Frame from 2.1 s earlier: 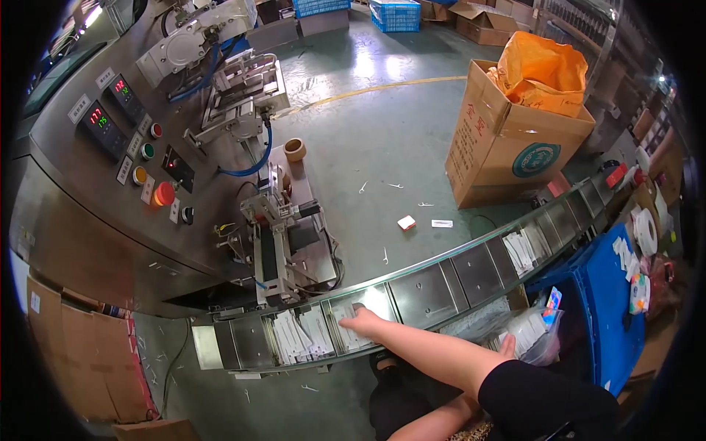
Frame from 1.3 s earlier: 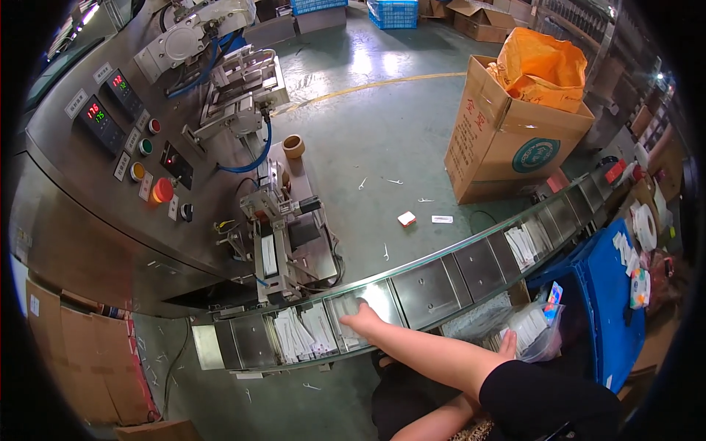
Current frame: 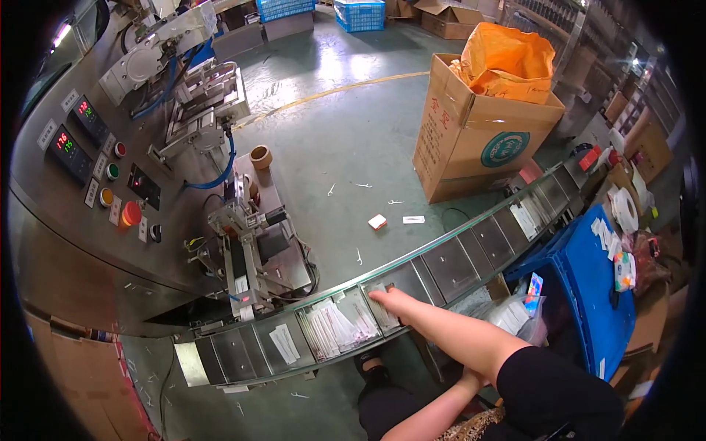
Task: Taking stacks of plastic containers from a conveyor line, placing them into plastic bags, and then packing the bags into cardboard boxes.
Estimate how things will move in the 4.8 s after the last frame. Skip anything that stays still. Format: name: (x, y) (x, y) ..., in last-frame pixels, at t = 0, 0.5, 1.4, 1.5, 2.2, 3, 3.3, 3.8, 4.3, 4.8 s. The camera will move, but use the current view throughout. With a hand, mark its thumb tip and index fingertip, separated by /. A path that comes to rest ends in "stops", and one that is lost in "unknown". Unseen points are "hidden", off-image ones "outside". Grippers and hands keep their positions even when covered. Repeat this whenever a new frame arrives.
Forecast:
stack of white packets: (382, 305) (382, 306) (382, 306) (380, 306) (381, 301) (483, 333) hidden hidden hidden hidden
left hand: (488, 342)/(496, 330) (478, 346)/(493, 334) (495, 352)/(493, 330) (496, 352)/(494, 330) (504, 351)/(501, 332) (496, 352)/(487, 321) (500, 352)/(493, 324) (496, 345)/(501, 338) (499, 340)/(491, 322) (503, 347)/(493, 325)
right hand: (372, 295)/(380, 293) (371, 296)/(378, 295) (375, 297)/(389, 286) (373, 298)/(386, 289) (371, 312)/(376, 289) (481, 348)/(487, 319) (471, 304)/(467, 292) (369, 301)/(374, 289) (366, 306)/(364, 298) (326, 321)/(355, 295)

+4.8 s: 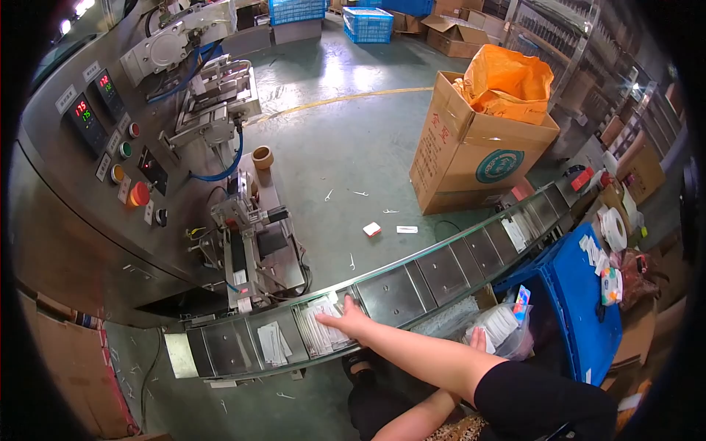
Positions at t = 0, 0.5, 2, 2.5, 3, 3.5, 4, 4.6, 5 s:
stack of white packets: (324, 324) (317, 321) (498, 323) hidden hidden hidden hidden hidden hidden
stack of white packets: (274, 343) (274, 343) (274, 343) (274, 343) (326, 325) (320, 327) (316, 327) (514, 310) (500, 322)
left hand: (493, 353)/(483, 331) (497, 351)/(488, 330) (484, 364)/(477, 332) (485, 364)/(482, 333) (497, 352)/(486, 331) (498, 359)/(485, 333) (499, 358)/(484, 332) (482, 357)/(473, 327) (482, 363)/(474, 333)
right hand: (322, 317)/(351, 295) (303, 332)/(331, 298) (484, 337)/(499, 303) (476, 344)/(493, 315) (344, 326)/(346, 301) (309, 328)/(322, 318) (299, 328)/(313, 309) (509, 325)/(506, 302) (484, 338)/(499, 309)

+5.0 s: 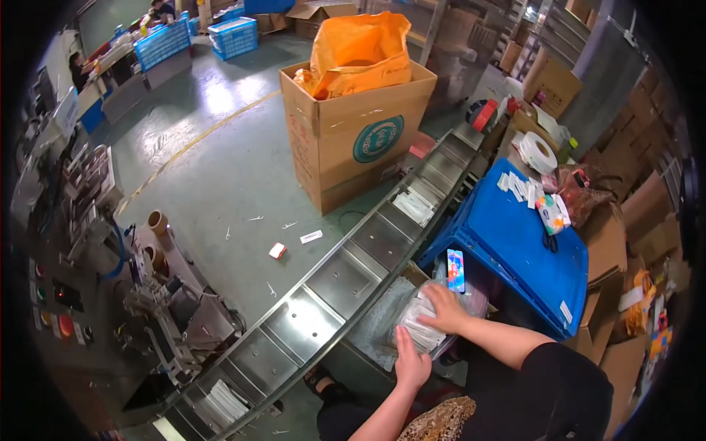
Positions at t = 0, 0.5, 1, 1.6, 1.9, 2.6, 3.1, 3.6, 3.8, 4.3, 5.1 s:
clear plastic zip bag: (428, 321) (430, 320) (419, 329) (416, 331) (413, 336) (420, 323) (423, 326) (430, 325) stops
left hand: (425, 353)/(402, 328) (423, 360)/(402, 333) (392, 295)/(389, 296) (412, 291)/(425, 303) (394, 295)/(400, 305) (398, 302)/(398, 310) (403, 353)/(391, 359) (418, 356)/(411, 361) (427, 358)/(422, 361) (428, 351)/(424, 355) (427, 353)/(424, 355)
right hand: (418, 325)/(424, 291) (409, 342)/(417, 302) (455, 317)/(431, 317) (450, 305)/(421, 303) (442, 320)/(416, 322) (456, 317)/(429, 314) (410, 328)/(420, 290) (422, 347)/(431, 302) (419, 358)/(424, 314) (421, 343)/(424, 303) (402, 208)/(409, 199)

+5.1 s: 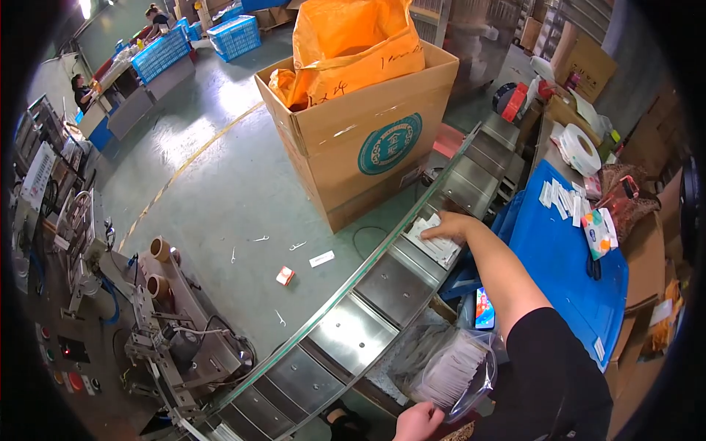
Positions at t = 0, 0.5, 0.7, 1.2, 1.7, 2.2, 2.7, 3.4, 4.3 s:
stack of white packets: (434, 239) (430, 245) (434, 240) (456, 245) (453, 360) hidden hidden hidden hidden
left hand: (442, 408)/(439, 407) (444, 410)/(440, 410) (444, 410)/(440, 409) (440, 406)/(432, 410) (429, 402)/(422, 405) (431, 403)/(425, 407) (442, 407)/(435, 410) (428, 397)/(420, 400) unknown
right hand: (425, 236)/(435, 219) (419, 249)/(418, 229) (426, 248)/(418, 224) (452, 256)/(451, 217) (436, 382)/(453, 338) (446, 370)/(448, 347) (417, 222)/(424, 229) (480, 355)/(488, 345) unknown

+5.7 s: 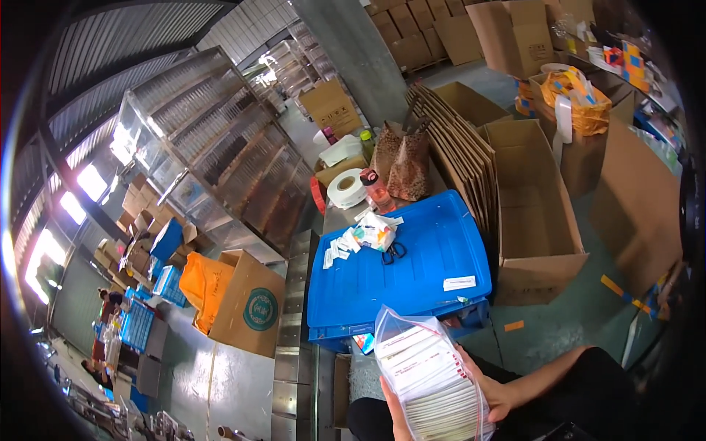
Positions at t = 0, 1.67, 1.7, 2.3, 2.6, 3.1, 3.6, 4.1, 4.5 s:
clear plastic zip bag: (430, 378) (427, 407) (427, 407) (423, 407) (414, 420) (399, 414) (413, 406) (433, 408) (432, 411)
left hand: (388, 364)/(406, 349) outside outside outside/(382, 420) (472, 413)/(483, 381) (452, 405)/(464, 377) outside outside (410, 430)/(397, 431)

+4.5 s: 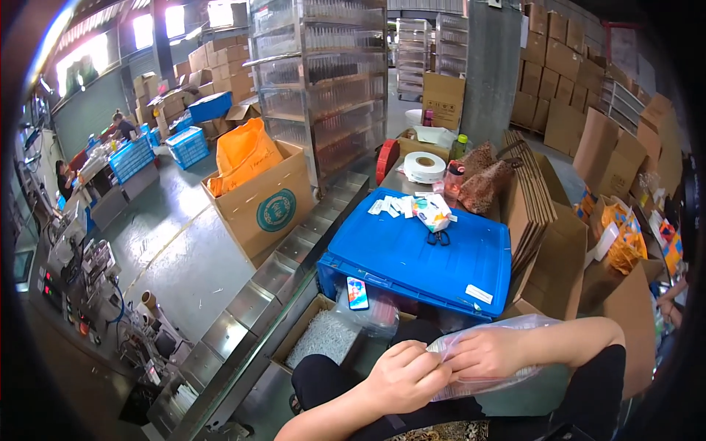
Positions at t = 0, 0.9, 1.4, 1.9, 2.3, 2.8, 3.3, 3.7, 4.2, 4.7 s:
clear plastic zip bag: (489, 356) (474, 344) (486, 347) (491, 350) (481, 344) (504, 340) (502, 338) (485, 336) (471, 345) (478, 339)
left hand: (455, 374)/(448, 369) (455, 337)/(448, 334) (456, 354)/(449, 348) (459, 357)/(453, 355) (411, 355)/(408, 351) (429, 355)/(425, 352) (435, 355)/(436, 353) (421, 346)/(415, 342) (420, 341)/(418, 335) (438, 348)/(442, 340)
right hand: (464, 378)/(452, 375) (475, 350)/(472, 330) (471, 356)/(473, 347) (468, 362)/(465, 353) (477, 348)/(483, 340) (452, 352)/(460, 338) (440, 361)/(440, 345) (463, 339)/(467, 331) (466, 328)/(468, 320) (442, 346)/(447, 336)

